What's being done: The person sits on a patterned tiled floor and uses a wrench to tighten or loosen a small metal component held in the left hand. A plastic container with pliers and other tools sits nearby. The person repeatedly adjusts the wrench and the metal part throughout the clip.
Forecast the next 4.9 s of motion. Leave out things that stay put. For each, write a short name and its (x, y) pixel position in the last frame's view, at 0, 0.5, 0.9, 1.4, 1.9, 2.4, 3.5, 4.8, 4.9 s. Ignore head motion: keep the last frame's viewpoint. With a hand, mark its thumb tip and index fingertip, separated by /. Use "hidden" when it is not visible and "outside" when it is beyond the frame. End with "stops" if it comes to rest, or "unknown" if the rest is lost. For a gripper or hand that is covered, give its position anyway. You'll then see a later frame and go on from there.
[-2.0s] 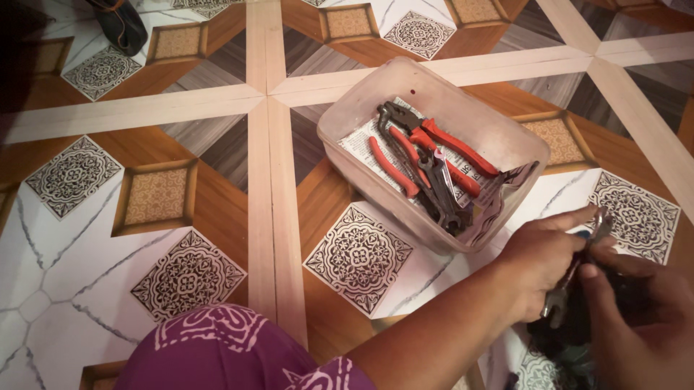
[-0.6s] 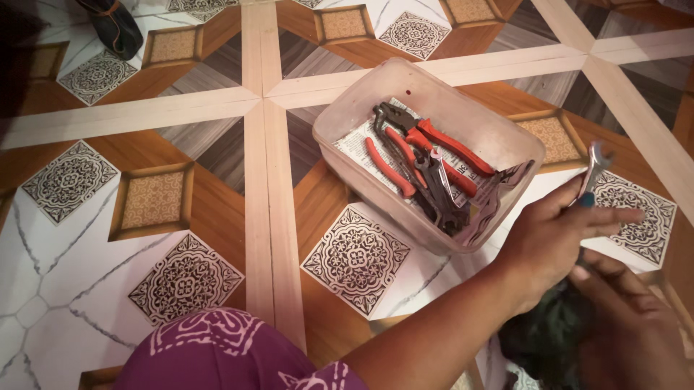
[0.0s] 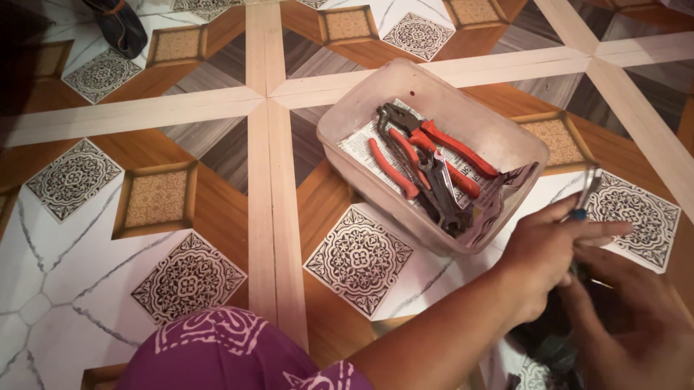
silver open-end wrench: (578, 219) (560, 211) (591, 240) (571, 229) (599, 262) (578, 253) (572, 206) (593, 275) (590, 278)
dark cloth rag: (558, 330) (544, 328) (563, 330) (553, 335) (580, 327) (560, 334) (556, 322) (596, 315) (597, 314)
left hand: (591, 216)/(606, 208) (565, 206)/(585, 185) (603, 226)/(619, 237) (571, 218)/(591, 225) (605, 241)/(623, 269) (583, 225)/(600, 242) (584, 205)/(598, 185) (598, 244)/(619, 265) (595, 251)/(616, 269)
right hand: (564, 286)/(581, 255) (551, 289)/(561, 268) (595, 274)/(608, 256) (562, 293)/(566, 268) (618, 270)/(621, 254) (581, 274)/(591, 258) (578, 281)/(580, 266) (622, 260)/(637, 247) (625, 262)/(642, 250)

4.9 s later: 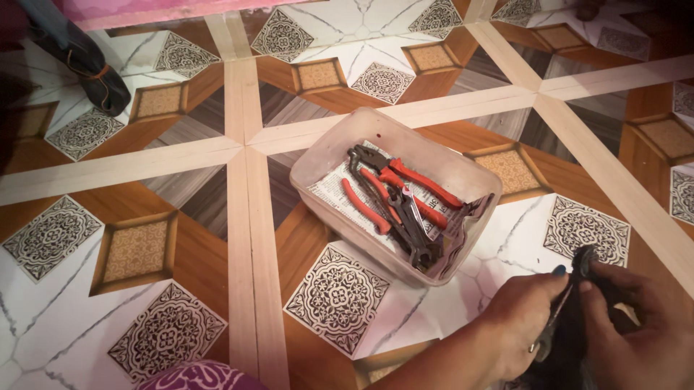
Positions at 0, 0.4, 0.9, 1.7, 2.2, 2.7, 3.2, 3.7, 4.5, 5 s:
silver open-end wrench: (556, 304) (541, 267) (568, 292) (570, 293) (566, 299) (577, 302) (552, 285) (569, 295) (561, 284) (555, 273)
dark cloth rag: (566, 341) (534, 341) (568, 338) (580, 331) (593, 332) (599, 337) (565, 326) (586, 328) (583, 318) (614, 313)
left hand: (559, 278)/(579, 295) (533, 260)/(565, 268) (568, 280)/(587, 291) (571, 299)/(587, 268) (564, 315)/(605, 285) (566, 314)/(596, 302) (542, 299)/(558, 284) (561, 307)/(578, 298) (559, 289)/(573, 277) (548, 280)/(567, 267)
right hand: (586, 288)/(599, 275) (539, 303)/(550, 282) (585, 292)/(604, 276) (599, 294)/(624, 281) (620, 287)/(629, 276) (632, 286)/(620, 289) (589, 301)/(579, 284) (618, 291)/(600, 282) (616, 292)/(631, 270) (640, 285)/(645, 263)

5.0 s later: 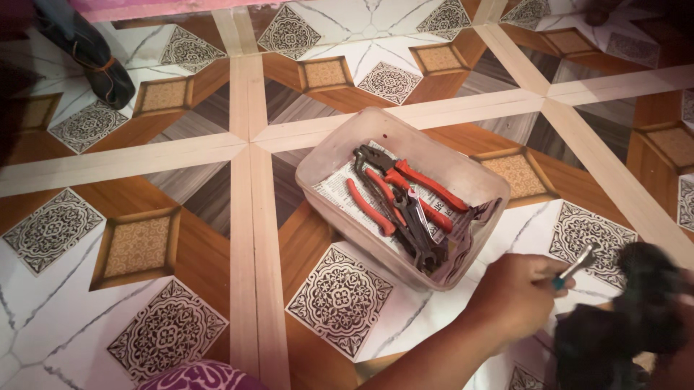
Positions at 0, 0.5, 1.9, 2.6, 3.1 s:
silver open-end wrench: (560, 278) (545, 258) (563, 314) (554, 290) (532, 277)
dark cloth rag: (618, 320) (542, 329) (583, 338) (557, 346) (537, 337)
left hand: (553, 285)/(572, 272) (540, 255)/(560, 252) (579, 284)/(594, 294) (559, 284)/(558, 290) (533, 258)/(547, 272)
right hand: (645, 292)/(651, 269) (541, 308)/(561, 270) (604, 292)/(617, 270) (576, 301)/(575, 280) (555, 305)/(546, 282)

